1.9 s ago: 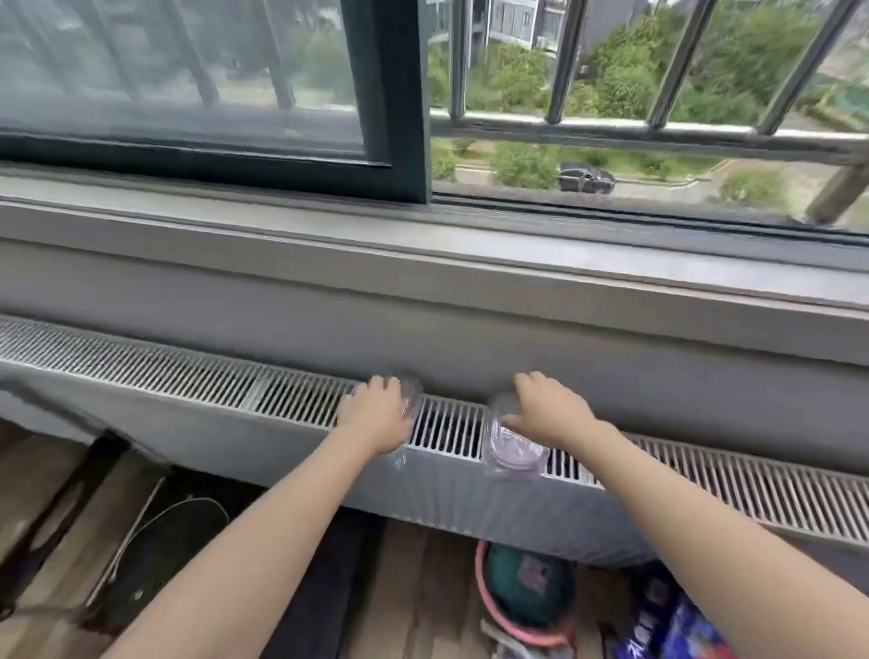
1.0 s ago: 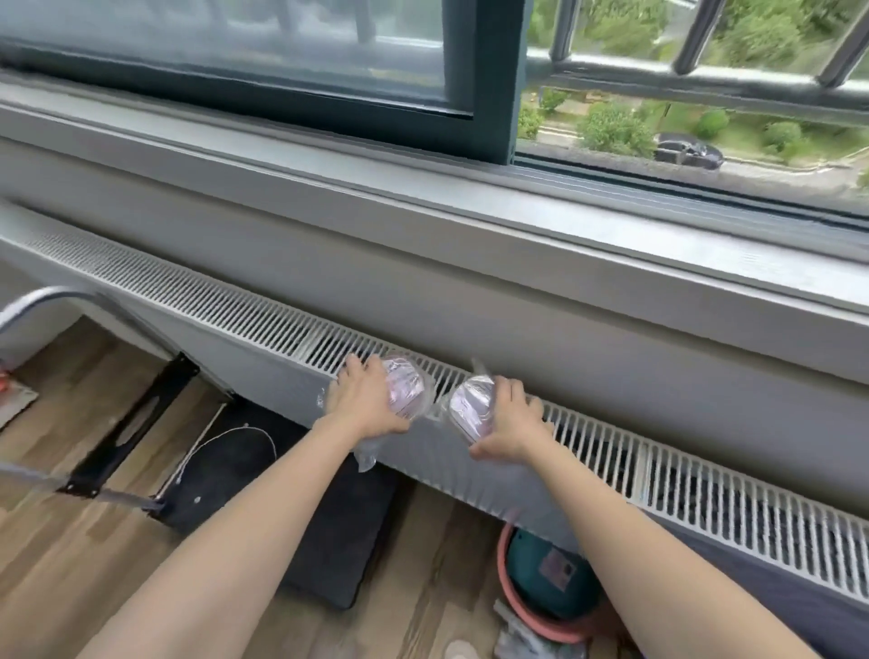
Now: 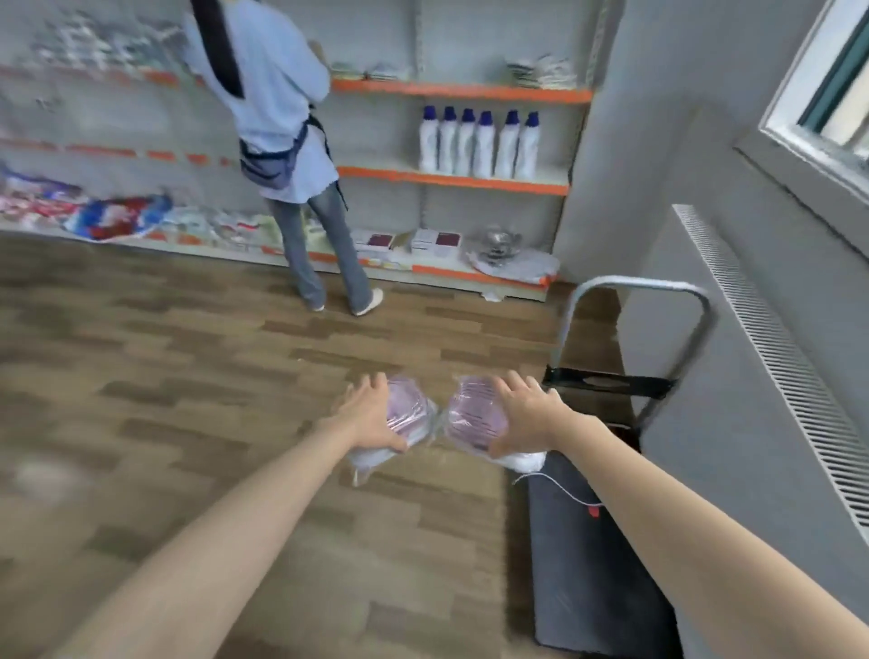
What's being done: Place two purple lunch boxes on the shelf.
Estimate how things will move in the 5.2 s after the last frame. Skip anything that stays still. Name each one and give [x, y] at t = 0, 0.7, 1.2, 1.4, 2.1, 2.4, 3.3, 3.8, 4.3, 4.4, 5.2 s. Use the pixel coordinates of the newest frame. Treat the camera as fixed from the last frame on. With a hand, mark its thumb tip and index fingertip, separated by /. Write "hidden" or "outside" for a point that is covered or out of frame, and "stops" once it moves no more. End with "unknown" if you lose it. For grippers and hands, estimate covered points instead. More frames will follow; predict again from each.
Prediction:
purple lunch box in plastic wrap: [401, 416] [84, 475] outside outside outside outside outside outside outside outside [48, 135]
purple lunch box in plastic wrap: [483, 417] [179, 410] [69, 336] [57, 330] [36, 234] [44, 194] [4, 150] outside [29, 130] [31, 127] [71, 138]
left hand: [409, 444]/[380, 385] [108, 498]/[47, 469] [12, 406]/outside outside outside outside outside outside outside outside [45, 137]/[46, 128]
right hand: [478, 448]/[485, 374] [184, 432]/[163, 383] [80, 348]/[54, 309] [66, 337]/[42, 306] [36, 242]/[30, 218] [44, 200]/[41, 180] [3, 155]/[2, 139] outside [27, 133]/[32, 124] [28, 130]/[35, 121] [63, 138]/[80, 133]

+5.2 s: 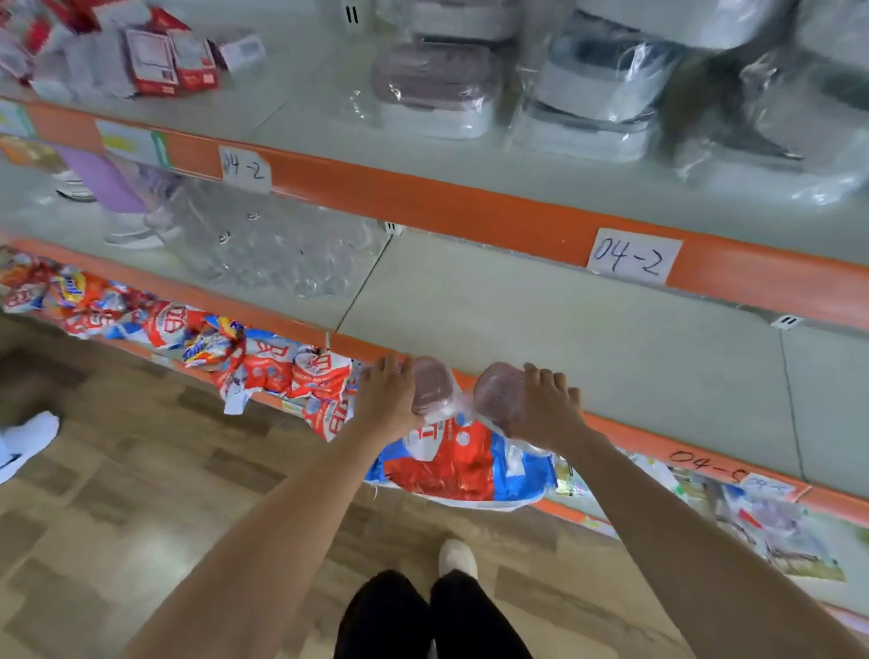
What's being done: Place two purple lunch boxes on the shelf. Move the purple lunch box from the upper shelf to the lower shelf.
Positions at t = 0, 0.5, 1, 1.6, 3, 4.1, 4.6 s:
purple lunch box in plastic wrap: [425, 390] [413, 330] [418, 276] [419, 263] stops
purple lunch box in plastic wrap: [505, 398] [472, 340] [477, 289] [476, 275] stops
purple lunch box in plastic wrap: [434, 90] [434, 90] [434, 90] [434, 90] [434, 90] [386, 75] [351, 76]
purple lunch box in plastic wrap: [459, 14] [459, 14] [459, 14] [459, 14] [459, 14] outside outside
left hand: [425, 412]/[410, 354] [408, 342]/[412, 309] [420, 295]/[419, 267] [410, 302]/[417, 273] [287, 263]/[296, 264] [389, 100]/[397, 47] [355, 114]/[363, 43]
right hand: [493, 418]/[525, 367] [481, 355]/[477, 330] [463, 314]/[476, 288] [456, 305]/[473, 273] [390, 333]/[405, 276] outside [434, 33]/outside

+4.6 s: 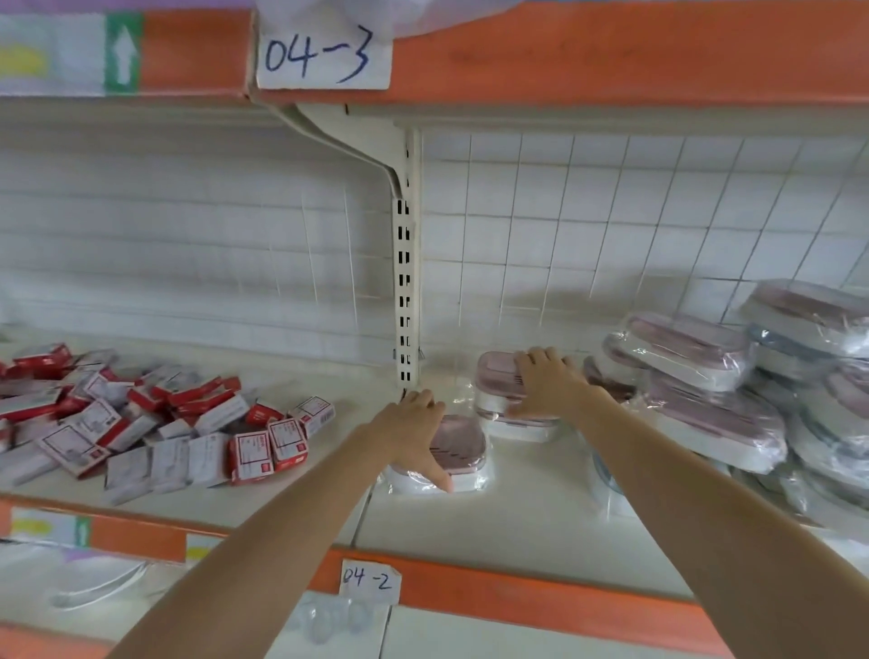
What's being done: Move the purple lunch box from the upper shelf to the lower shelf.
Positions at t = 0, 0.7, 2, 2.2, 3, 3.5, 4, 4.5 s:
purple lunch box in plastic wrap: [443, 452] [451, 469] outside outside [454, 639] stops
purple lunch box in plastic wrap: [513, 382] [531, 401] outside outside [532, 646] stops
left hand: [450, 486]/[438, 415] [450, 509]/[440, 426] outside outside outside/[456, 614] outside outside [578, 541]/[581, 518]
right hand: [500, 409]/[518, 358] [535, 431]/[552, 359] outside outside outside/[534, 626] outside outside [716, 599]/[686, 542]

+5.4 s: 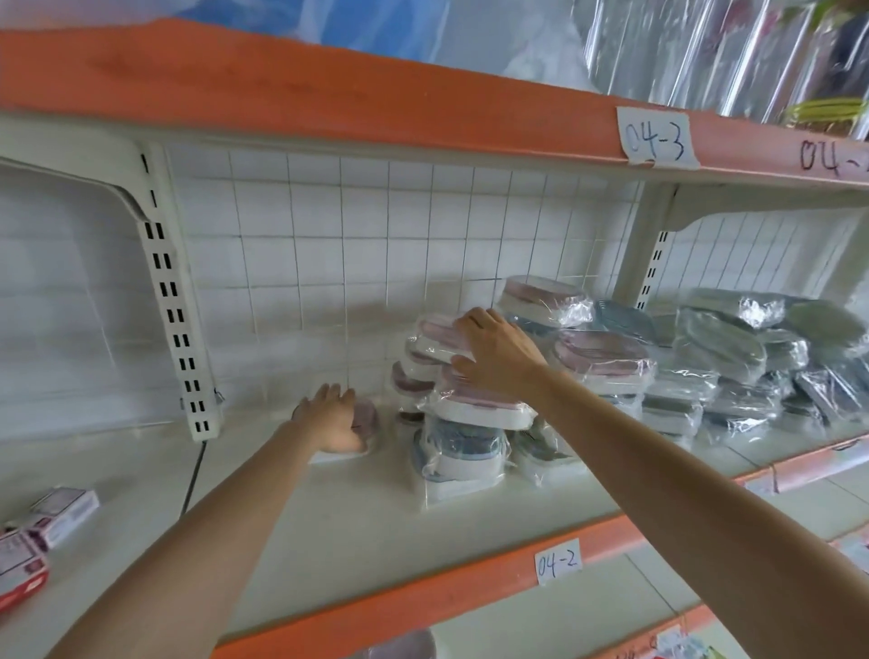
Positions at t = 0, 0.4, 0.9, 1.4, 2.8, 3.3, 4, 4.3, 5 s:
purple lunch box in plastic wrap: [342, 428] [344, 425] [337, 438] [317, 498] outside [327, 647] [325, 624] [332, 632] [332, 632]
purple lunch box in plastic wrap: [455, 338] [450, 334] [435, 342] [464, 425] outside [397, 606] [391, 586] [403, 597] [403, 597]
left hand: [367, 442]/[351, 388] [362, 443]/[346, 396] [361, 460]/[329, 411] [345, 537]/[301, 463] outside [325, 653]/[310, 602] [319, 636]/[318, 581] [344, 655]/[343, 616] outside
right hand: [450, 353]/[453, 321] [436, 350]/[451, 320] [426, 375]/[436, 291] [463, 472]/[455, 368] outside [402, 619]/[397, 573] [381, 611]/[382, 567] [382, 646]/[375, 612] outside

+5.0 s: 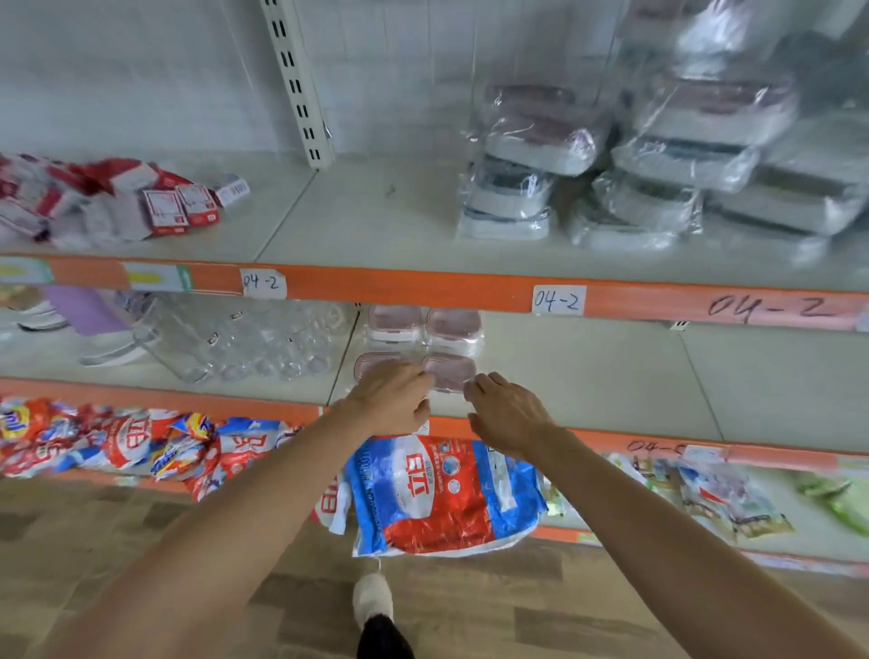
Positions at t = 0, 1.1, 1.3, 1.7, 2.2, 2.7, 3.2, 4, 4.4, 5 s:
purple lunch box in plastic wrap: [530, 105] [524, 99] [524, 102] [535, 121] [520, 83] [402, 108] [338, 282] [362, 448] [381, 394] [386, 358]
purple lunch box in plastic wrap: [542, 143] [534, 142] [540, 151] [537, 147] [533, 143] [481, 138] [441, 338] [454, 457] [451, 399] [448, 361]
left hand: [424, 394]/[419, 391] [469, 100]/[459, 111] [494, 82]/[480, 89] [542, 106]/[525, 71] [521, 97]/[511, 35] [414, 138]/[388, 55] [365, 320]/[319, 251] [362, 472]/[359, 415] [372, 413]/[376, 370] [375, 376]/[385, 349]
right hand: [469, 409]/[465, 386] [526, 128]/[554, 97] [510, 147]/[553, 108] [510, 156]/[552, 104] [507, 157]/[552, 110] [468, 178]/[491, 71] [434, 387]/[438, 291] [445, 485]/[461, 418] [442, 418]/[462, 372] [446, 374]/[446, 352]

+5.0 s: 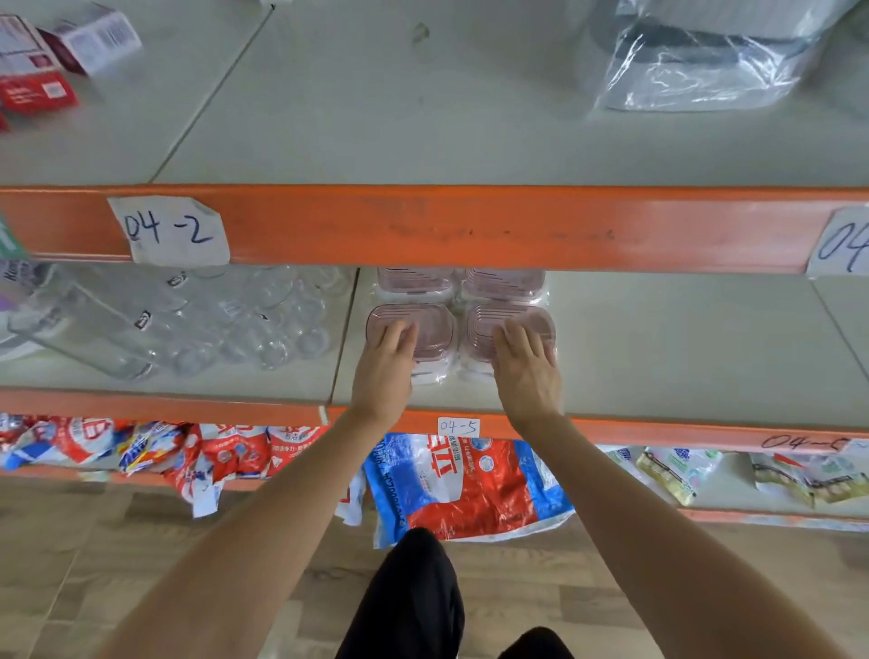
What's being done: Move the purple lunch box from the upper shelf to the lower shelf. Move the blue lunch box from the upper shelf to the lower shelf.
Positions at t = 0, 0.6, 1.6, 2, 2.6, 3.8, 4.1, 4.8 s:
blue lunch box in plastic wrap: outside outside outside outside [449, 74] [608, 464] [630, 478] [610, 353]
blue lunch box in plastic wrap: [703, 71] [703, 71] [703, 71] [703, 71] [686, 23] outside [842, 527] [723, 372]
left hand: [398, 363]/[409, 322] [409, 422]/[410, 412] outside outside [510, 77]/[433, 5] [724, 551]/[611, 415] [698, 535]/[633, 437] [637, 375]/[630, 337]
right hand: [505, 355]/[501, 322] [528, 441]/[516, 410] outside outside [629, 106]/outside outside/[838, 448] [824, 569]/[823, 463] [701, 396]/[714, 353]

